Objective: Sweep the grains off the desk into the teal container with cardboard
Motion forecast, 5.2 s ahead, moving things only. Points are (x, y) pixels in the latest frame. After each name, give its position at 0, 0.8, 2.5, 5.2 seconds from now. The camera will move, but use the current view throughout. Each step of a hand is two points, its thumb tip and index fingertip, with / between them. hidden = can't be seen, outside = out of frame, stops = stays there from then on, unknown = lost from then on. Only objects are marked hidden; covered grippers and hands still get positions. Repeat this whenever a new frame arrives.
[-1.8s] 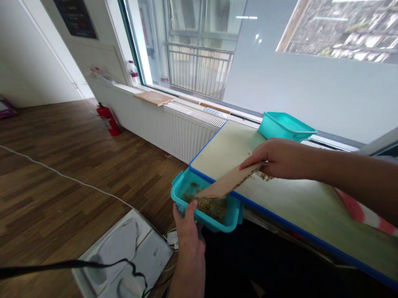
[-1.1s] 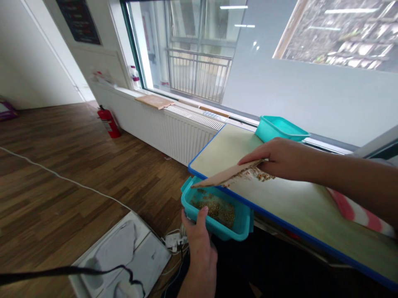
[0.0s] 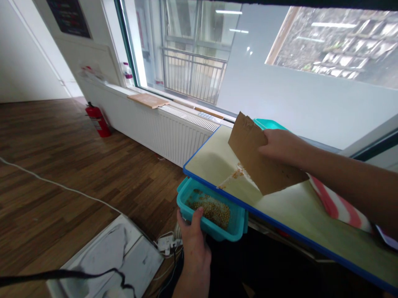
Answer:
brown cardboard piece: (262, 158) (256, 159) (238, 173) (203, 174)
right hand: (259, 151)/(251, 146) (253, 149)/(248, 148) (232, 163)/(228, 166) (229, 160)/(209, 166)

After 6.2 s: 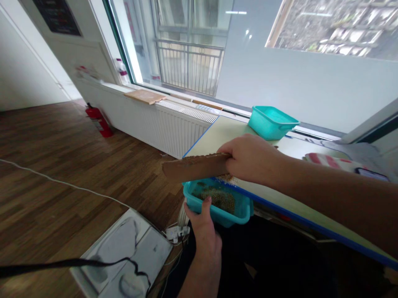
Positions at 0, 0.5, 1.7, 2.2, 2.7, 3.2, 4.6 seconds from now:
brown cardboard piece: (198, 168) (195, 167) (246, 153) (246, 156) (236, 164) (228, 169) (233, 199)
teal container with grains: (218, 202) (220, 204) (225, 201) (226, 201) (225, 203) (225, 203) (229, 219)
left hand: (206, 195)/(190, 196) (209, 197)/(192, 198) (214, 194)/(197, 195) (214, 194)/(197, 195) (214, 194)/(198, 195) (214, 196)/(197, 196) (204, 199)/(194, 198)
right hand: (232, 162)/(222, 166) (232, 161)/(221, 163) (256, 154)/(257, 153) (254, 155)/(255, 155) (247, 172)/(237, 168) (245, 181)/(236, 181) (266, 204)/(244, 197)

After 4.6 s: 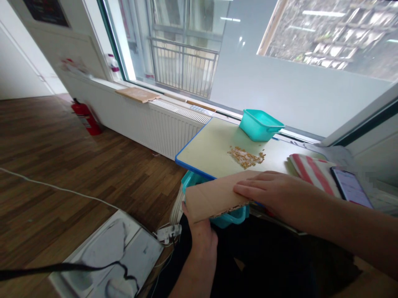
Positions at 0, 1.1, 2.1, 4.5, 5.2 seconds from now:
brown cardboard piece: (223, 195) (226, 187) hidden (270, 146) (307, 152)
teal container with grains: (219, 215) (215, 203) stops
left hand: (195, 197)/(186, 197) (204, 194)/(189, 194) (206, 195)/(189, 195) (205, 195)/(189, 195) (206, 201)/(196, 196)
right hand: (252, 198)/(233, 192) (262, 198)/(241, 192) unknown

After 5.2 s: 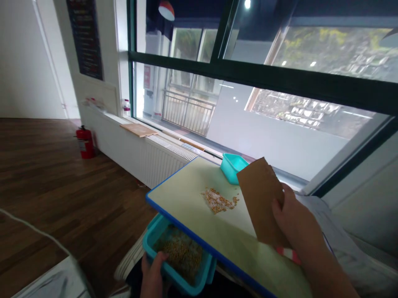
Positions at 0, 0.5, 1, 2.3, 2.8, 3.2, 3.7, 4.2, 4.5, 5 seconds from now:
brown cardboard piece: (264, 201) (257, 186) (251, 174) (238, 190) (237, 192) (237, 193) (234, 192) (227, 195) (228, 197) (222, 195)
left hand: (165, 250)/(158, 243) (163, 251)/(157, 249) (165, 252)/(161, 251) (168, 251)/(163, 250) (168, 251)/(164, 248) unknown

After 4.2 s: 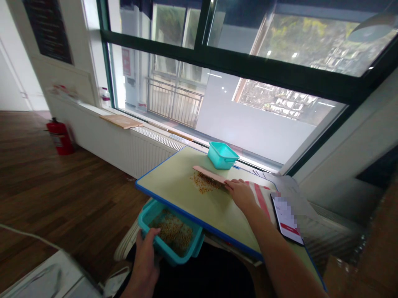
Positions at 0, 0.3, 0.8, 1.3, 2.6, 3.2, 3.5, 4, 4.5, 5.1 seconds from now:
brown cardboard piece: (213, 177) (214, 178) (208, 177) (206, 178) (193, 187) (171, 188) (173, 193) (173, 193) (177, 202) (173, 208)
left hand: (159, 227)/(154, 222) (159, 227)/(153, 222) (157, 227)/(151, 219) (156, 228)/(152, 220) (155, 224)/(151, 219) (151, 219)/(148, 216) (152, 219)/(148, 215) (152, 219)/(149, 215) (153, 218)/(144, 217) (158, 220)/(151, 217)
right hand: (227, 185)/(224, 183) (228, 182)/(223, 181) (222, 180)/(217, 178) (222, 182)/(216, 180) (214, 185)/(210, 183) (198, 177)/(190, 179) (202, 181)/(192, 181) (202, 177)/(192, 179) (206, 181)/(195, 183) (204, 184)/(195, 187)

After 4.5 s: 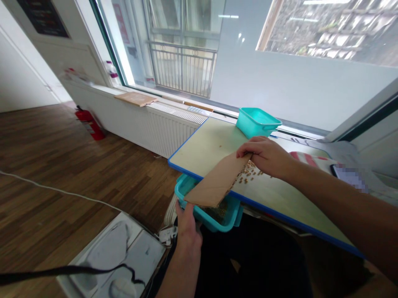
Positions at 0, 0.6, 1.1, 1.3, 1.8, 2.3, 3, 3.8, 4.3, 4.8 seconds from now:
brown cardboard piece: (219, 180) (218, 189) (217, 178) (215, 179) (211, 183) (221, 163) (279, 146) (272, 155) (266, 161) (259, 165)
teal container with grains: (209, 207) (213, 206) (217, 205) (216, 206) (217, 209) (216, 206) stops
left hand: (193, 196)/(183, 193) (199, 197)/(189, 194) (205, 200)/(191, 197) (205, 200)/(191, 197) (206, 201)/(193, 197) (206, 202)/(192, 198) (204, 201)/(190, 199) stops
right hand: (253, 156)/(238, 159) (254, 160)/(242, 165) (259, 162)/(245, 164) (258, 164)/(245, 165) (256, 165)/(243, 167) (273, 158)/(257, 156) (300, 146)/(296, 145) unknown

